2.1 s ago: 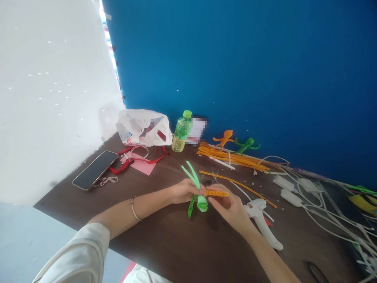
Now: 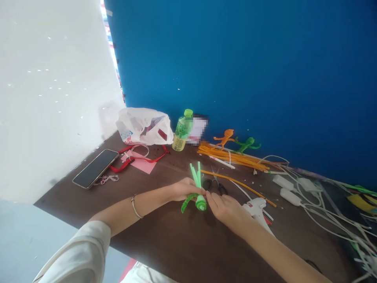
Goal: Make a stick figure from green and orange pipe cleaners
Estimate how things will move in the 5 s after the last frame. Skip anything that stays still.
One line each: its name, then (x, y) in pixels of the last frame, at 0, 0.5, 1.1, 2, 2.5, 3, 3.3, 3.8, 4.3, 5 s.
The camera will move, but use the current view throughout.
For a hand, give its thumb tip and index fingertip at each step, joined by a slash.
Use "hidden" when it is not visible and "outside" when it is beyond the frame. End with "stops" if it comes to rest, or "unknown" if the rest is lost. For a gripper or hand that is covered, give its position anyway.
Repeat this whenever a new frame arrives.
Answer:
light green pipe cleaner figure with orange arm: (200, 193) (200, 197) (201, 197) (199, 180) (206, 184) (202, 180) (202, 179) (207, 182) (206, 182) (209, 184)
left hand: (208, 193)/(205, 194) (206, 201)/(207, 200) (209, 201)/(209, 198) (201, 178)/(203, 175) (201, 180)/(204, 179) (203, 180)/(200, 180) (201, 177)/(197, 175) (206, 183)/(204, 179) (205, 184)/(202, 177) (205, 190)/(205, 187)
right hand: (217, 199)/(206, 194) (209, 201)/(209, 203) (209, 191)/(211, 203) (216, 185)/(219, 177) (216, 175)/(216, 169) (213, 185)/(207, 178) (222, 185)/(223, 179) (207, 188)/(203, 185) (209, 189)/(204, 189) (209, 190)/(202, 188)

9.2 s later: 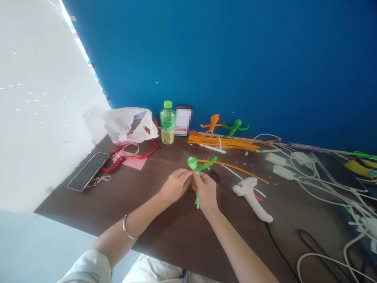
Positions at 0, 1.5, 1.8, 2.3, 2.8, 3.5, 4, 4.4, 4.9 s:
light green pipe cleaner figure with orange arm: (195, 169) (186, 168) (184, 162) (177, 158) (176, 160) (181, 161) (173, 159) (170, 158) (175, 159)
long orange pipe cleaner: (232, 167) (232, 167) (232, 167) (232, 167) (227, 167) (211, 172) (208, 162) (209, 162) (218, 173)
white hot glue gun: (250, 197) (250, 197) (250, 197) (250, 197) (250, 197) (250, 197) (244, 194) (272, 194) (275, 198)
left hand: (190, 178)/(195, 174) (187, 167)/(189, 171) (182, 163)/(186, 165) (178, 159)/(180, 164) (178, 159)/(181, 162) (184, 165)/(185, 167) (177, 160)/(180, 161) (173, 158)/(178, 161) (178, 160)/(182, 161)
right hand: (194, 172)/(193, 174) (207, 169)/(205, 168) (204, 169)/(201, 166) (219, 159)/(214, 159) (202, 156)/(200, 158) (193, 171)/(187, 168) (249, 203)/(251, 195) (273, 199)/(281, 196) (190, 167)/(188, 162)

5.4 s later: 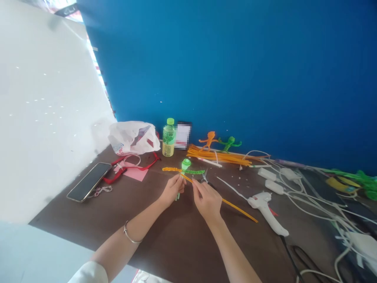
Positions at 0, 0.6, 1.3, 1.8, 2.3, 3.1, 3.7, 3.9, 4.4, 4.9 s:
long orange pipe cleaner: (223, 200) (222, 200) (168, 226) (173, 230) (177, 230) (174, 226) stops
white hot glue gun: (266, 210) (266, 210) (269, 209) (283, 207) (271, 201) (265, 199) stops
left hand: (183, 176)/(184, 184) (183, 176)/(181, 182) (177, 172)/(177, 176) stops
right hand: (195, 185)/(193, 180) (195, 186)/(193, 182) (276, 220)/(275, 214) (289, 217)/(283, 217) (277, 205)/(281, 203) (243, 179)/(242, 182) stops

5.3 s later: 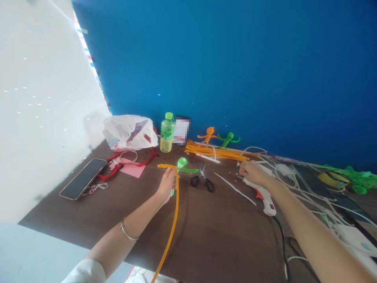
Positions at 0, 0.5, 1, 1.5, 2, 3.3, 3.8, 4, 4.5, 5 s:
right hand: (243, 171)/(241, 175) (243, 171)/(241, 174) (243, 164)/(244, 165) (248, 162)/(248, 161) (257, 154)/(259, 151) (298, 118)/(295, 116) (259, 158)/(261, 157) (250, 168)/(251, 168) (261, 162)/(250, 157) (181, 184)/(182, 185)

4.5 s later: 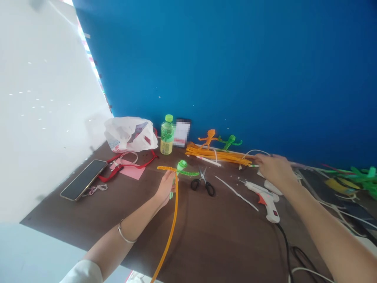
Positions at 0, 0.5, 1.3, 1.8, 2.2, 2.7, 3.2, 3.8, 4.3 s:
light green pipe cleaner figure with orange arm: (179, 172) (182, 175) (182, 180) (186, 190) (187, 192) (188, 188) (189, 188) (189, 185) (192, 183)
long orange pipe cleaner: (173, 228) (178, 229) (198, 233) (202, 233) (206, 228) (214, 231) (215, 234) stops
left hand: (176, 171)/(174, 177) (177, 173)/(177, 175) (179, 178)/(175, 187) (184, 187)/(177, 191) (185, 188)/(178, 193) (188, 189)/(183, 194) (188, 184)/(185, 193) (188, 184)/(188, 191) (188, 184)/(185, 187)
right hand: (263, 166)/(251, 161) (179, 188)/(181, 188) (189, 188)/(187, 186) (190, 187)/(189, 185) (191, 192)/(188, 186) (191, 190)/(188, 192) (190, 190)/(189, 194) (191, 187)/(188, 189) (190, 187)/(189, 186)

